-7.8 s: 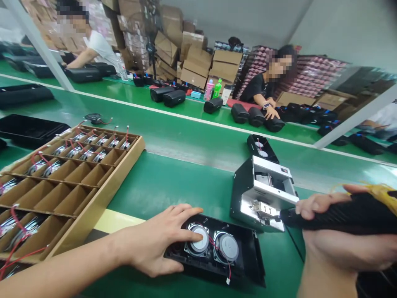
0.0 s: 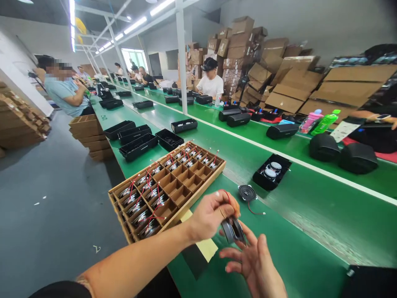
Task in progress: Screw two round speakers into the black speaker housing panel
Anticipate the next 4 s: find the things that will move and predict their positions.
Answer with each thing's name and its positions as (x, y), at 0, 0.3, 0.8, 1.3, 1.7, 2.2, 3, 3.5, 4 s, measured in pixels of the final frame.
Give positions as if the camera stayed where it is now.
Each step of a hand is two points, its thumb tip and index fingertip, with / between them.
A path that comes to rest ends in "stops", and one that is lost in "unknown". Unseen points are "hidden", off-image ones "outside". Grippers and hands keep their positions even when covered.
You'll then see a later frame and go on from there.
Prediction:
round speaker with square metal frame: (233, 230) (254, 262) (268, 270) (258, 262) stops
yellow sheet with black foam strips: (200, 247) (200, 247) (193, 239) (188, 239) (188, 243) (193, 271) (200, 262) (197, 258) (193, 254)
left hand: (237, 203)/(232, 211) (226, 243)/(230, 230) (196, 286)/(202, 259) (177, 267)/(185, 241) (158, 230)/(172, 214) (184, 277)/(186, 252) (181, 270)/(185, 259) unknown
right hand: (261, 231)/(237, 224) (255, 255)/(257, 254) (273, 268)/(283, 273) (193, 266)/(195, 244) (194, 277)/(192, 249) (207, 293)/(209, 273) (192, 263)/(193, 251) unknown

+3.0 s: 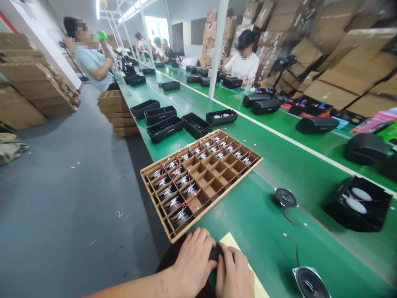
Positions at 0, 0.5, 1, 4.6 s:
yellow sheet with black foam strips: (236, 261) (230, 255) (225, 249) (226, 243)

